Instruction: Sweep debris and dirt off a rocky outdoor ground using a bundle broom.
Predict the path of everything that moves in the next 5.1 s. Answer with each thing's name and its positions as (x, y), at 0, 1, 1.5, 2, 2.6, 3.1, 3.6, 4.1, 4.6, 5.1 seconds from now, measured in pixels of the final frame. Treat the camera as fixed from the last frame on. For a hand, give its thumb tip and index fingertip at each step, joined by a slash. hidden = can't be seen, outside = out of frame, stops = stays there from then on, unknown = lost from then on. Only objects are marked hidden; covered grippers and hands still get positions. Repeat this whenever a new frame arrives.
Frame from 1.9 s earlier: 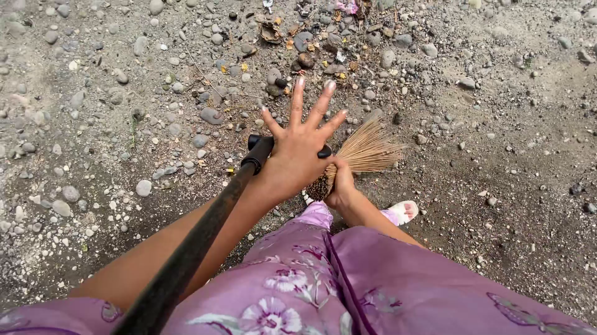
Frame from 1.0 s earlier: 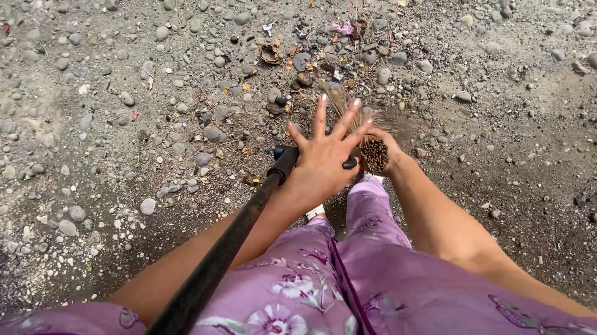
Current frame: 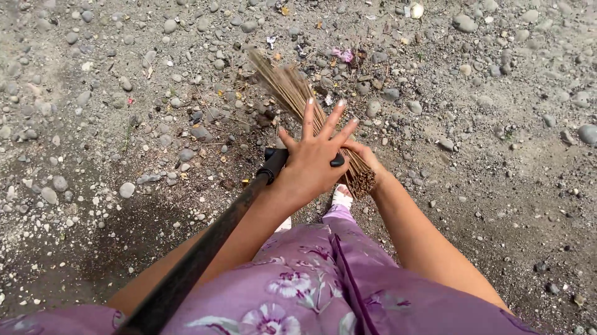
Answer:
straw bundle broom: (317, 126) (248, 138) (380, 122) (302, 106) (409, 90) (371, 15) (315, 24) (338, 24) outside outside
pink wrapper: (343, 56) (343, 56) (343, 56) (343, 56) (343, 56) (329, 48) (315, 40) (309, 23) stops
left hand: (343, 164)/(354, 123) (324, 160)/(318, 126) (356, 158)/(333, 155) (365, 149)/(352, 138) (355, 100)/(338, 94) (344, 7)/(329, 14) (316, 6)/(298, 10) outside outside outside
right hand: (336, 151)/(326, 142) (294, 138)/(283, 135) (370, 121)/(358, 125) (351, 124)/(332, 130) (407, 77)/(397, 85) (386, 22)/(377, 39) (324, 13)/(316, 27) (322, 18)/(303, 28) outside/(385, 4) outside/(351, 3)

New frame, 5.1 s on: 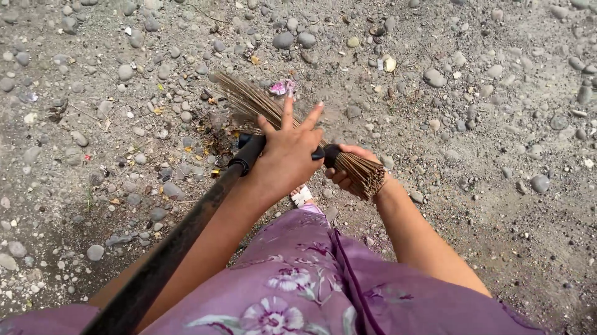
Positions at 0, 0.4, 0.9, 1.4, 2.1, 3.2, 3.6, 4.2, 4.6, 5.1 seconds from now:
straw bundle broom: (322, 152) (418, 160) (388, 89) (449, 97) (515, 82) outside outside outside outside outside
left hand: (318, 160)/(314, 141) (322, 163)/(314, 144) (413, 140)/(405, 115) (505, 96)/(495, 57) (551, 80)/(534, 48) outside outside outside outside outside
right hand: (342, 143)/(329, 160) (426, 147)/(416, 146) (412, 98)/(394, 108) (444, 87)/(425, 94) (515, 71)/(500, 81) (455, 1)/(441, 10) outside outside outside outside

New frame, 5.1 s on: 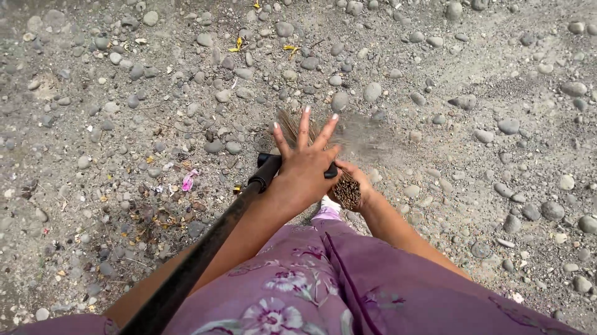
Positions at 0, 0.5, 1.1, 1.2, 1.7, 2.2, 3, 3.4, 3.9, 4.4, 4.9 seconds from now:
straw bundle broom: (338, 179) (392, 131) (336, 76) (364, 70) (265, 76) (271, 92) (374, 8) outside outside outside outside
left hand: (339, 177)/(337, 151) (316, 171)/(312, 144) (288, 116)/(282, 81) (279, 103)/(274, 70) (248, 57)/(238, 50) (248, 49)/(230, 52) outside outside outside outside outside
right hand: (335, 159)/(322, 164) (394, 122)/(378, 128) (353, 80)/(336, 96) (365, 64)/(352, 74) (271, 62)/(264, 84) (257, 83)/(249, 92) (369, 2)/(357, 9) outside outside outside outside

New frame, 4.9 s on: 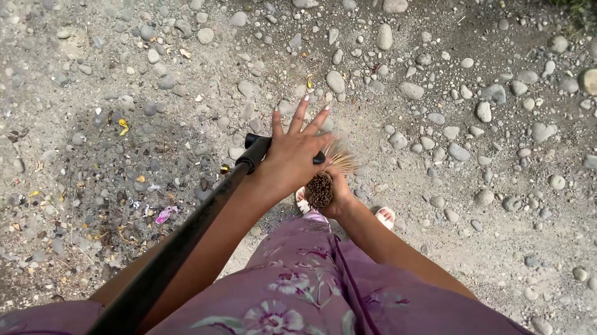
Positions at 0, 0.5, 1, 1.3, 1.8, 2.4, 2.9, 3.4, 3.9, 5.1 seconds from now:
straw bundle broom: (326, 175) (450, 142) (473, 153) (527, 117) (395, 39) (368, 40) outside outside outside outside
left hand: (326, 169)/(328, 136) (452, 186)/(452, 153) (526, 180)/(515, 147) (494, 144)/(483, 113) (418, 54)/(405, 28) (385, 18)/outside outside outside outside outside
right hand: (322, 163)/(304, 165) (465, 151)/(445, 153) (486, 144)/(462, 146) (517, 108)/(498, 109) (424, 43)/(410, 62) (374, 30)/(370, 44) outside outside outside outside

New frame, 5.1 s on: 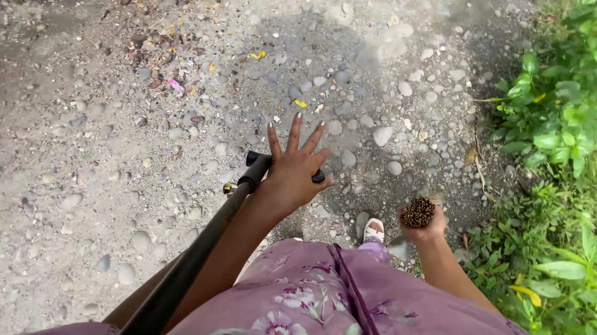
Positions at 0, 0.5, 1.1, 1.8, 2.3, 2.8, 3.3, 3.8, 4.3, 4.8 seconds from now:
straw bundle broom: (419, 212) (381, 103) (379, 237) (398, 95) (415, 101) (384, 167) (359, 90) (311, 171) (288, 98) (286, 69)
left hand: (330, 184)/(327, 150) (409, 163)/(369, 147) (448, 261)/(407, 257) (463, 194)/(417, 199) (465, 130)/(418, 127) (459, 135)/(409, 138) (404, 141)/(353, 149) (328, 152)/(279, 155) (317, 134)/(273, 142) (313, 63)/(273, 81)
right hand: (429, 202)/(419, 199) (404, 101)/(389, 118) (378, 227)/(378, 237) (394, 116)/(395, 122) (422, 78)/(418, 87) (385, 155)/(375, 178) (351, 84)/(350, 93) (299, 170)/(297, 179) (288, 117)/(291, 124) (284, 53)/(287, 58)

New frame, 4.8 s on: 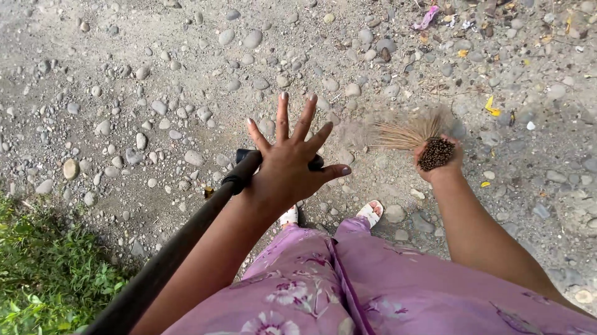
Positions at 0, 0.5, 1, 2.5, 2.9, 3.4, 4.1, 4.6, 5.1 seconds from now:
straw bundle broom: (422, 141) (439, 161) (559, 178) (433, 43) (442, 42) (533, 31) (582, 26) outside outside
left hand: (350, 173)/(331, 124) (476, 174)/(460, 120) (513, 173)/(492, 119) (368, 41)/(350, 4) (447, 24)/outside (589, 9)/outside outside outside outside
right hand: (444, 135)/(436, 140) (463, 155)/(439, 163) (544, 175)/(528, 180) (411, 46)/(402, 57) (473, 31)/(457, 34) (550, 33)/(528, 46) outside/(567, 41) outside/(581, 24) outside

